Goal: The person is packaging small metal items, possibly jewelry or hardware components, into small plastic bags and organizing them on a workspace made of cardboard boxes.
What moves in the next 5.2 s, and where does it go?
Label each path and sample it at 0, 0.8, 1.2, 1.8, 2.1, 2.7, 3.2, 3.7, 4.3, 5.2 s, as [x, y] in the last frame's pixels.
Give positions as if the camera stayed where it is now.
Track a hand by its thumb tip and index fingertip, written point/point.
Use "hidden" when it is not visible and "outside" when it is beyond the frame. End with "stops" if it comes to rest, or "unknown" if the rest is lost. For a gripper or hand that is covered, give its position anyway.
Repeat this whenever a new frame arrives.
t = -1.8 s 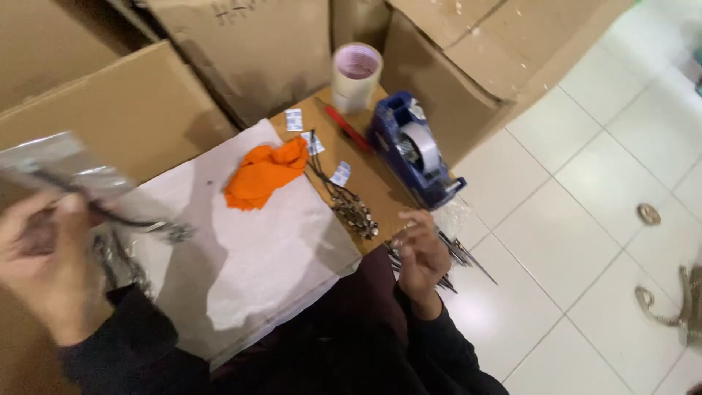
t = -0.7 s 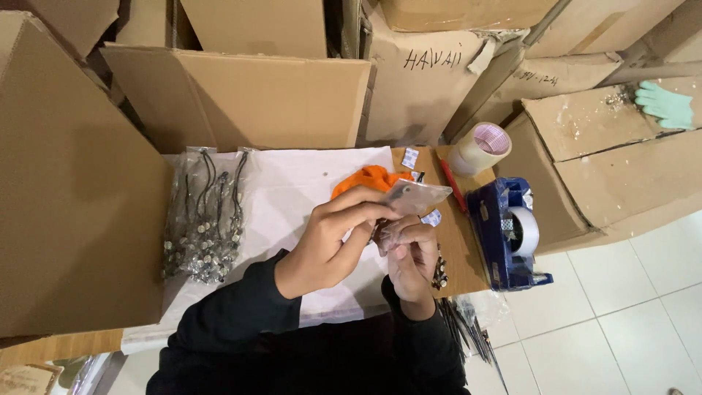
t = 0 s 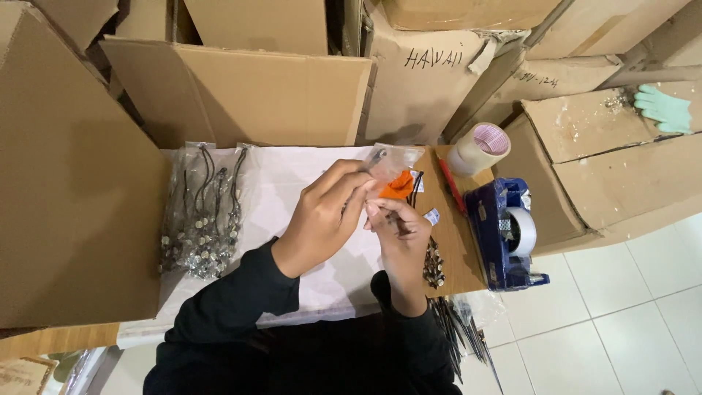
clear plastic bag with black cord necklace: [382, 176] [365, 156] [350, 145] [341, 141] [337, 141] [344, 138] [339, 143] [329, 148] [346, 159] [321, 136]
left hand: [367, 183]/[372, 185] [348, 172]/[356, 172] [327, 160]/[344, 149] [316, 152]/[335, 137] [318, 152]/[328, 143] [320, 154]/[328, 165] [318, 150]/[301, 147] [311, 148]/[293, 132] [339, 163]/[334, 138] [303, 140]/[311, 124]
right hand: [367, 207]/[366, 202] [360, 185]/[363, 178] [362, 164]/[365, 164] [354, 151]/[357, 152] [361, 150]/[362, 152] [355, 132]/[391, 118] [356, 129]/[404, 111] [344, 134]/[399, 114] [379, 121]/[439, 99] [361, 146]/[362, 146]

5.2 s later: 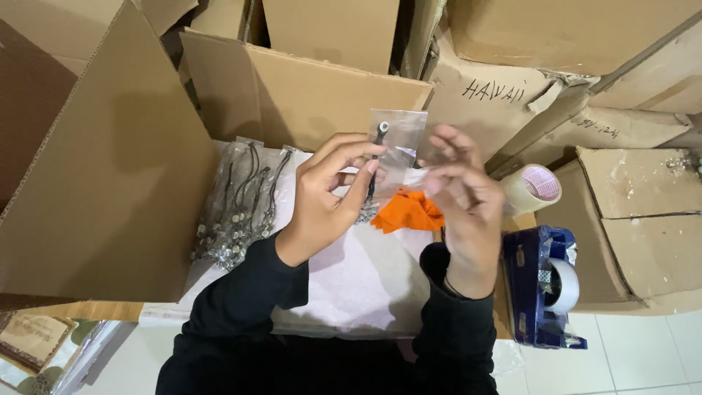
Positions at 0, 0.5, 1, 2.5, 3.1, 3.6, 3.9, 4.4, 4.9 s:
clear plastic bag with black cord necklace: [391, 162] [389, 163] [391, 166] [400, 180] [397, 169] [418, 166] [391, 193] [246, 194] [248, 183]
left hand: [371, 163]/[383, 149] [370, 165]/[381, 150] [370, 168]/[384, 154] [388, 182]/[397, 167] [381, 182]/[390, 152] [417, 230]/[416, 159] [373, 225]/[396, 223] [256, 217]/[225, 178] [282, 215]/[248, 182]
right hand: [427, 178]/[428, 178] [393, 175]/[396, 174] [398, 172]/[401, 172] [407, 172]/[446, 144] [392, 193]/[425, 149] [414, 183]/[451, 153] [435, 174]/[475, 145] [481, 159]/[495, 150] [505, 162]/[516, 160]

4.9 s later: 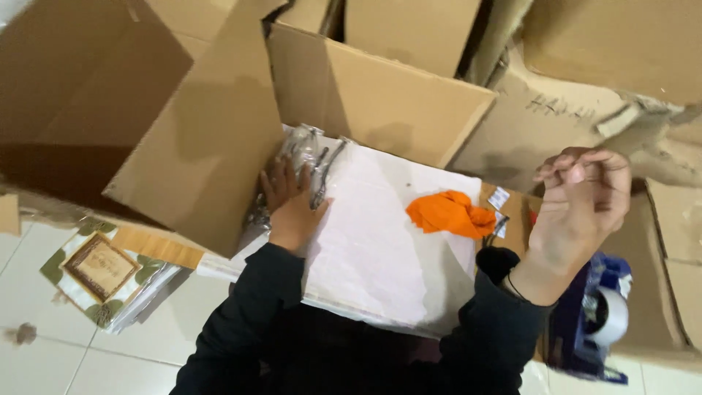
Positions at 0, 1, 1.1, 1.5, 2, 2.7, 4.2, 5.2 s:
clear plastic bag with black cord necklace: [305, 165] [312, 181] stops
black cord necklace with metal beads: hidden [492, 292] [492, 292] [492, 292] [493, 288] [553, 318] [548, 303] [456, 262]
black cord necklace with metal beads: hidden [546, 317] [546, 317] [546, 317] [546, 317] [546, 317] [546, 317] [525, 280]
left hand: [331, 199]/[306, 163] [334, 198]/[310, 163] [336, 198]/[310, 164] [340, 200]/[312, 164] [341, 200]/[316, 164] [332, 200]/[308, 166] [451, 333]/[474, 264] [455, 224]/[459, 238]
right hand: [572, 166]/[584, 166] [545, 334]/[544, 336] [529, 321]/[527, 323] [503, 299]/[506, 296] [503, 297]/[506, 291] [623, 306]/[620, 303] [568, 270]/[578, 266] [494, 274]/[501, 268]

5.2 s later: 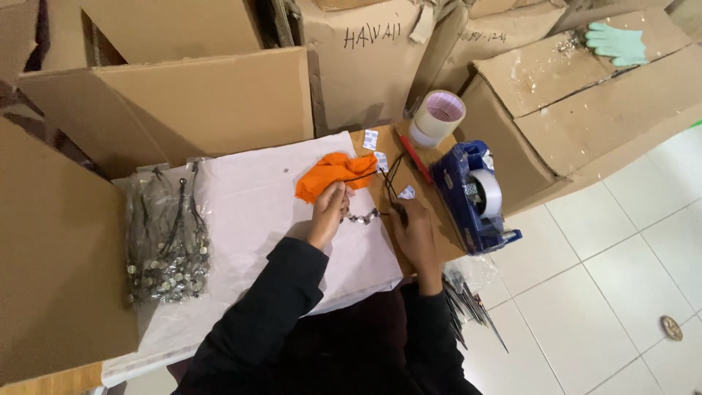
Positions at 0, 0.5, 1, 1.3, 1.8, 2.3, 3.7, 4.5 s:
black cord necklace with metal beads: [360, 216] [359, 218] [319, 194] [280, 219] [265, 213] [278, 201] [274, 211] [277, 212]
black cord necklace with metal beads: [399, 206] [453, 223] [419, 216] [418, 231] stops
orange cloth: [335, 173] [335, 173] [335, 173] [335, 173] [320, 179] [304, 178] [287, 198] [288, 208]
left hand: [341, 184]/[352, 194] [334, 181]/[347, 189] [317, 174]/[340, 166] [265, 184]/[292, 159] [253, 168]/[258, 152] [270, 175]/[279, 161] [287, 191]/[283, 161] [291, 199]/[295, 173]
right hand: [390, 210]/[392, 201] [468, 212]/[461, 204] [422, 210]/[422, 203] [377, 213]/[378, 194] [342, 172]/[343, 166] [315, 157]/[311, 160] [290, 183]/[283, 175] [290, 176]/[291, 194]

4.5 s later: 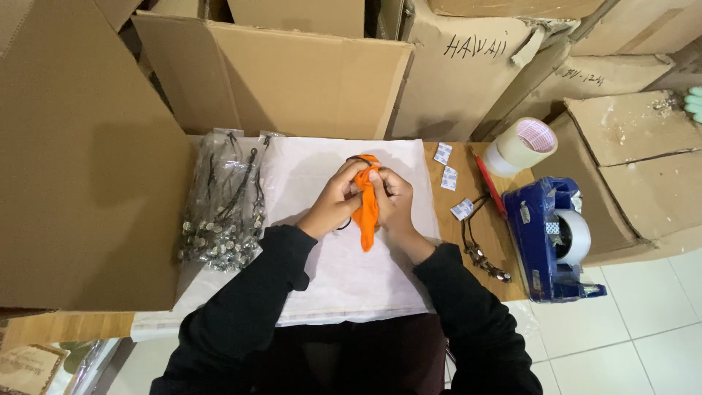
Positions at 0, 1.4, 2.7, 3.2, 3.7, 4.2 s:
black cord necklace with metal beads: [349, 203] [332, 218] [355, 199] [354, 197] [301, 223] [276, 248]
left hand: [365, 192]/[377, 166] [336, 157]/[336, 155] [363, 173]/[365, 171] [363, 176]/[363, 177] [304, 247]/[311, 240] [262, 298]/[265, 299]
right hand: [372, 168]/[368, 187] [370, 169]/[365, 167] [367, 175]/[369, 168] [371, 173]/[368, 165] [321, 233]/[314, 229] [269, 288]/[264, 288]

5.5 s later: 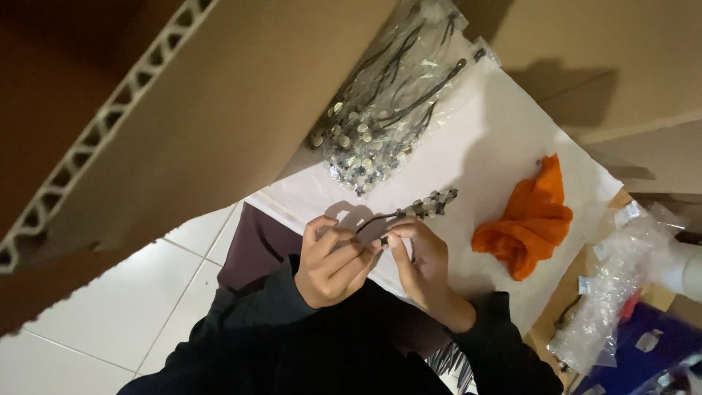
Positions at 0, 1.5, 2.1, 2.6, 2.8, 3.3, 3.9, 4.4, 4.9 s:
black cord necklace with metal beads: [422, 208] [503, 243] [542, 273] [561, 299] [519, 263] [485, 225] [484, 225] [483, 228] [474, 224]
black cord necklace with metal beads: [563, 327] [563, 327] [563, 327] [563, 327] [563, 327] [563, 327] [563, 327] [600, 339] [654, 356]
bunch of empty clear plastic bags: [609, 287] [609, 287] [609, 287] [609, 287] [609, 287] [647, 313] [653, 322] [636, 303] [672, 353]
left hand: [376, 239]/[374, 255] [462, 257]/[460, 256] [563, 256]/[569, 258] [672, 213]/[684, 214] [611, 201]/[628, 207] [547, 182]/[559, 183] [548, 179]/[557, 179] [548, 185]/[555, 189] [532, 177]/[543, 180]
right hand: [397, 232]/[388, 237] [501, 263]/[482, 250] [574, 245]/[564, 234] [574, 220]/[597, 196] [630, 283]/[690, 280] [645, 335]/[680, 332] [633, 328]/[645, 322] [587, 320]/[599, 307] outside

